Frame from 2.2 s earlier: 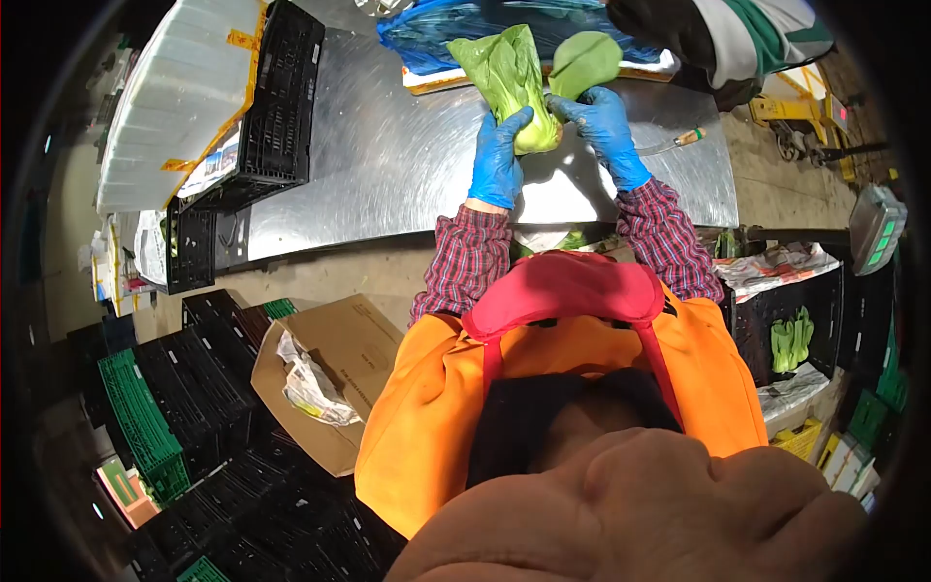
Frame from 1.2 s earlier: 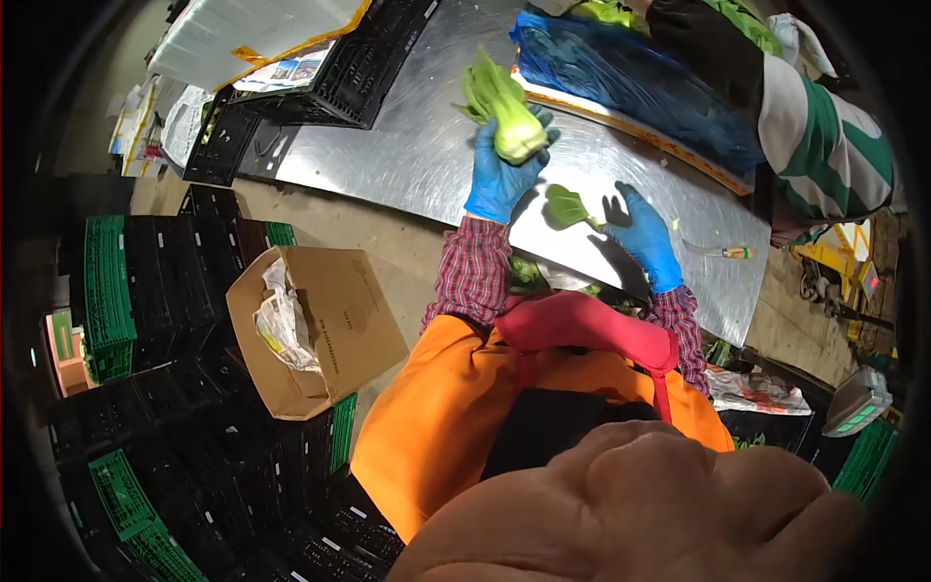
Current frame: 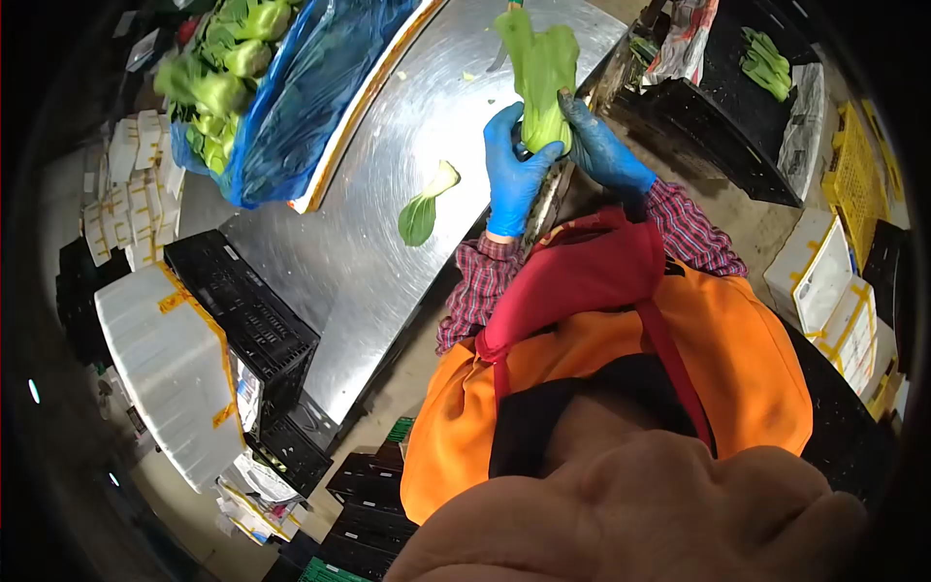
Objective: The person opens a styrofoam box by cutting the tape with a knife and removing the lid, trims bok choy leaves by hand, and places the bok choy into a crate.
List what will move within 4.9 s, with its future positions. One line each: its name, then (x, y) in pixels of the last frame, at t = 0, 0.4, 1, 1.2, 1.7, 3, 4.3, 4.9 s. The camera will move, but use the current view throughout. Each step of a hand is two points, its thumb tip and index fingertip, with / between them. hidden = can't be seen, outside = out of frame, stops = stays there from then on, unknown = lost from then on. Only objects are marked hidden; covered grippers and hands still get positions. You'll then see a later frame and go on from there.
bok choy head: (543, 84) (586, 44) (599, 32) (616, 9) (651, 58) (755, 80) hidden hidden
loose bok choy leaf: hidden hidden (620, 85) (560, 63) (420, 145) (394, 107) stops
bunch of bok choy: hidden hidden hidden hidden hidden hidden (246, 33) (289, 36)
left hand: (548, 136)/(525, 112) (591, 104)/(558, 77) (633, 92)/(618, 80) (571, 108)/(553, 107) (451, 159)/(412, 161) (450, 178)/(419, 192) (227, 62)/(223, 93) (280, 58)/(270, 58)
right hand: (561, 105)/(544, 98) (596, 80)/(580, 70) (625, 34)/(596, 38) (636, 23)/(609, 22) (656, 86)/(646, 73) (771, 91)/(771, 89) (262, 2)/outside (321, 13)/outside

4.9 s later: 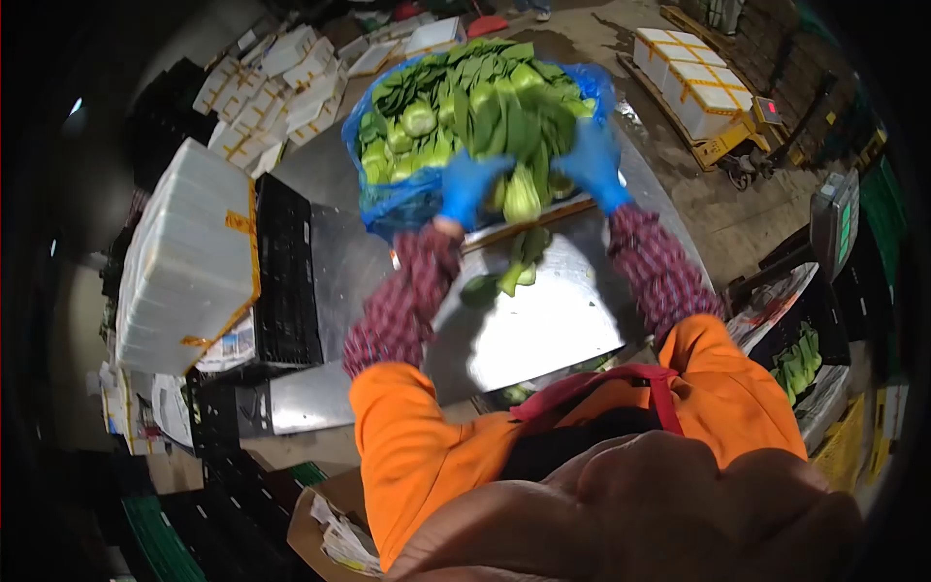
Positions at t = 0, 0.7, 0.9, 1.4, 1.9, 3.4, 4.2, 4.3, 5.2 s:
bunch of bok choy: (524, 153) (548, 268) (562, 284) (545, 280) (588, 297) (749, 410) stops
left hand: (508, 165)/(498, 154) (569, 305)/(542, 284) (580, 316)/(544, 282) (554, 305)/(543, 286) (600, 320)/(597, 293) (747, 412)/(744, 419) (755, 415)/(752, 412) (754, 413)/(752, 411) (744, 409)/(750, 408)
right hand: (555, 158)/(568, 127) (586, 276)/(593, 246) (588, 292)/(583, 250) (570, 288)/(552, 236) (614, 310)/(629, 256) (802, 384)/(804, 381) (772, 416)/(778, 406) (770, 415)/(776, 407) (787, 410)/(789, 405)

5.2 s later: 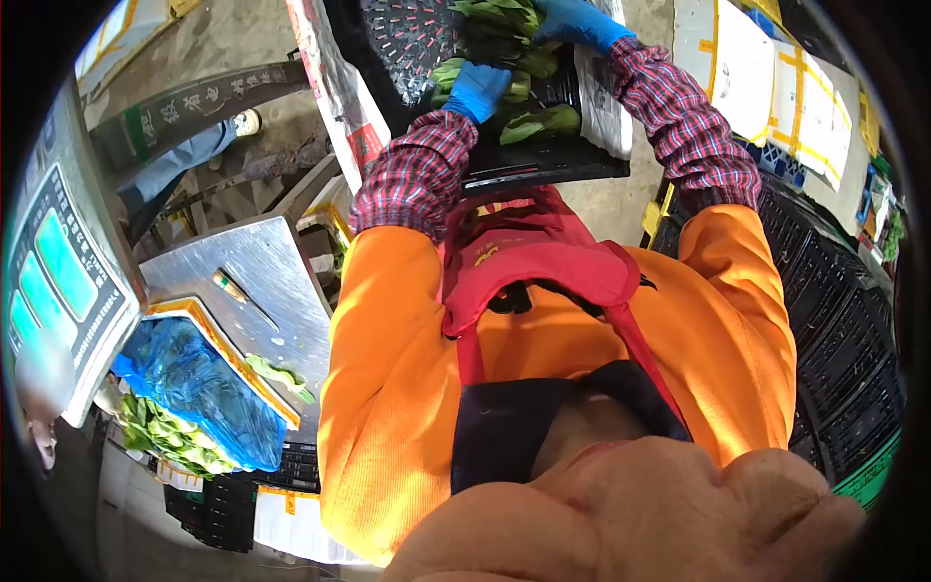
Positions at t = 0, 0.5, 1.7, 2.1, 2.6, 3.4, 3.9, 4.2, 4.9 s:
loose bok choy leaf: (297, 386) (297, 386) (297, 386) (300, 398) (329, 432) (320, 432) stops
loose bok choy leaf: (268, 370) (268, 370) (268, 370) (267, 375) (307, 409) stops
bunch of bok choy: (512, 73) (519, 63) (454, 77) stops
small knife with wooden handle: (243, 297) (243, 297) (243, 297) (243, 297) (288, 345) (293, 372) stops
left hand: (497, 92)/(501, 81) (528, 102)/(529, 95) (338, 344)/(328, 340) (287, 392)/(282, 403) (319, 421)/(312, 424) (244, 495)/(240, 487) (211, 476)/(209, 462) (210, 477)/(206, 470) (199, 464)/(200, 459)
right hand: (540, 40)/(538, 21) (532, 42)/(529, 21) (351, 24)/(345, 21) (259, 302)/(238, 303) (280, 358)/(272, 362) (162, 444)/(150, 425) (165, 462)/(156, 444) (172, 475)/(170, 460) (187, 497)/(180, 479)

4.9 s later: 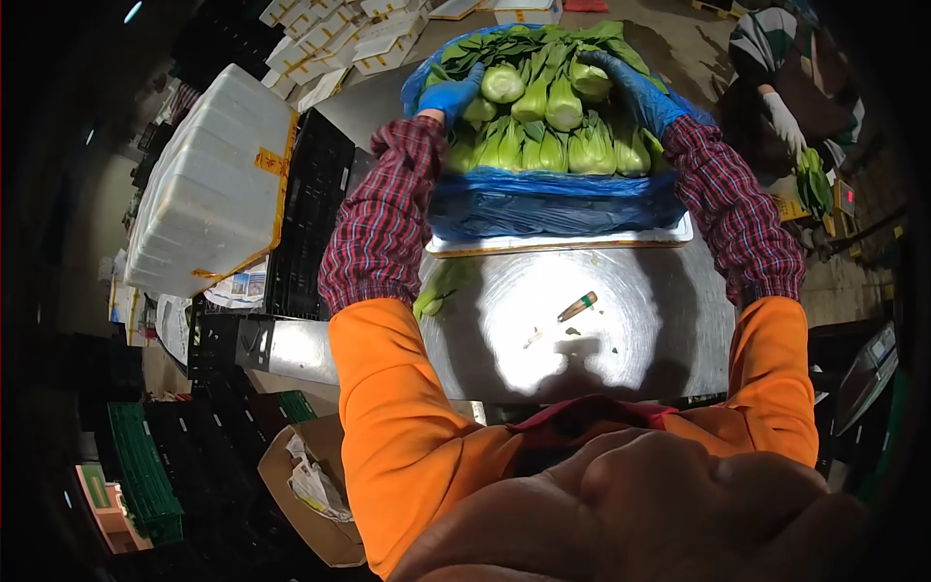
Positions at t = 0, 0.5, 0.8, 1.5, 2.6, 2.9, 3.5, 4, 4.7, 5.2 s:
large bunch of bok choy: (532, 81) (537, 76) (534, 70) (530, 75) (494, 72) (606, 287) (750, 476) (774, 473) (756, 457) (733, 452)
left hand: (473, 67)/(459, 67) (482, 66)/(487, 70) (485, 59)/(490, 61) (492, 77)/(489, 59) (419, 106)/(431, 93) (539, 282)/(543, 248) (737, 482)/(753, 453) (780, 475)/(778, 469) (782, 451)/(794, 441) (737, 436)/(729, 438)
right hand: (579, 54)/(579, 62) (575, 51)/(565, 54) (566, 44)/(559, 49) (562, 42)/(553, 49) (540, 74)/(507, 68) (611, 331)/(609, 306) (750, 504)/(750, 489) (769, 500)/(769, 486) (743, 465)/(733, 449) (719, 453)/(706, 448)

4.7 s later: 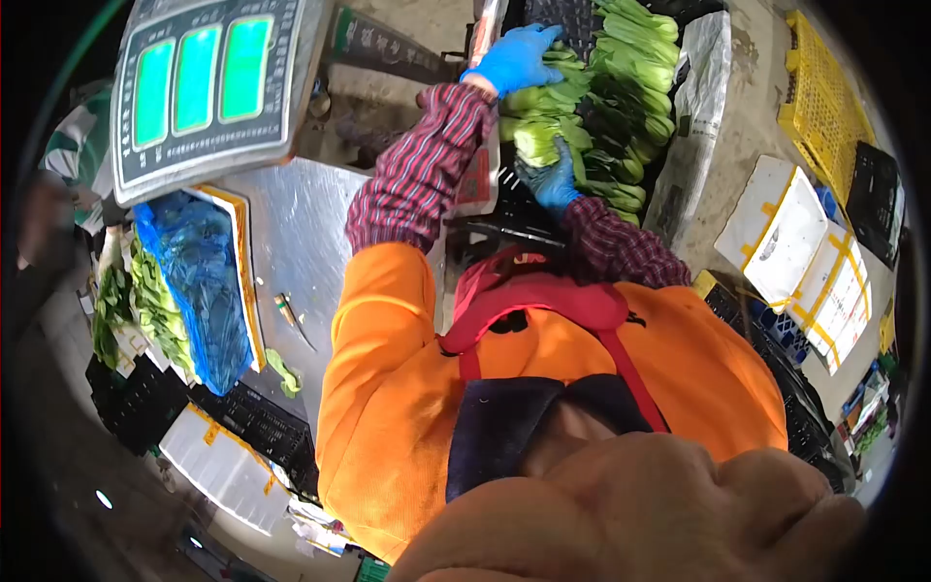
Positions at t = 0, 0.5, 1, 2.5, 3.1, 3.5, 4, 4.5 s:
large bunch of bok choy: (547, 119) (528, 146) (522, 157) (523, 147) (527, 151) (530, 138) (530, 151) (529, 151)
left hand: (553, 76)/(555, 44) (483, 151)/(496, 151) (478, 138)/(493, 135) (497, 142)/(496, 139) (528, 166)/(521, 155) (484, 144)/(504, 134) (474, 149)/(489, 143) (536, 140)/(540, 115)
right hand: (558, 137)/(531, 140) (521, 164)/(513, 173) (516, 178)/(507, 152) (527, 161)/(541, 157) (525, 140)/(519, 115) (545, 201)/(527, 199) (514, 106)/(504, 73) (548, 150)/(541, 102)

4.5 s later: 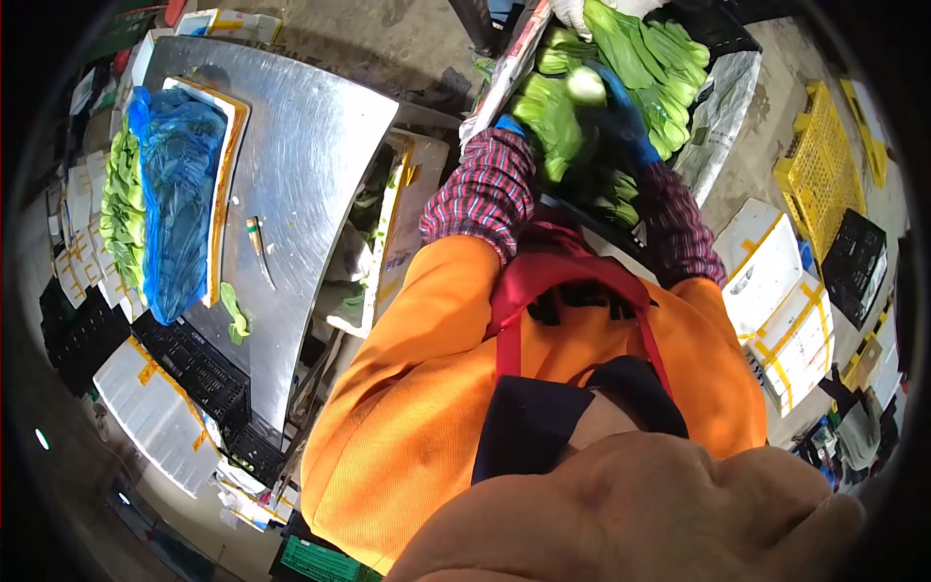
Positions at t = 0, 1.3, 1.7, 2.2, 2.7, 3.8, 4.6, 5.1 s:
loose bok choy leaf: (239, 329) (239, 329) (239, 329) (239, 329) (239, 329) (239, 329) (239, 329) (211, 345)
loose bok choy leaf: (231, 304) (231, 304) (231, 304) (231, 304) (231, 304) (231, 304) (231, 304) (213, 315)
large bunch of bok choy: (559, 116) (554, 106) (554, 123) (570, 107) (570, 108) (558, 92) stops
left hand: (569, 107)/(580, 84) (513, 112)/(529, 113) (498, 113)/(511, 110) (541, 113)/(549, 122) (548, 110)/(551, 122) (569, 136)/(571, 126) (257, 253)/(240, 262) (216, 311)/(208, 321)
right hand: (582, 115)/(588, 71) (517, 132)/(521, 128) (561, 157)/(564, 150) (560, 163)/(556, 158) (560, 171)/(555, 167) (561, 187)/(552, 178) (388, 186)/(390, 172) (290, 257)/(288, 245)

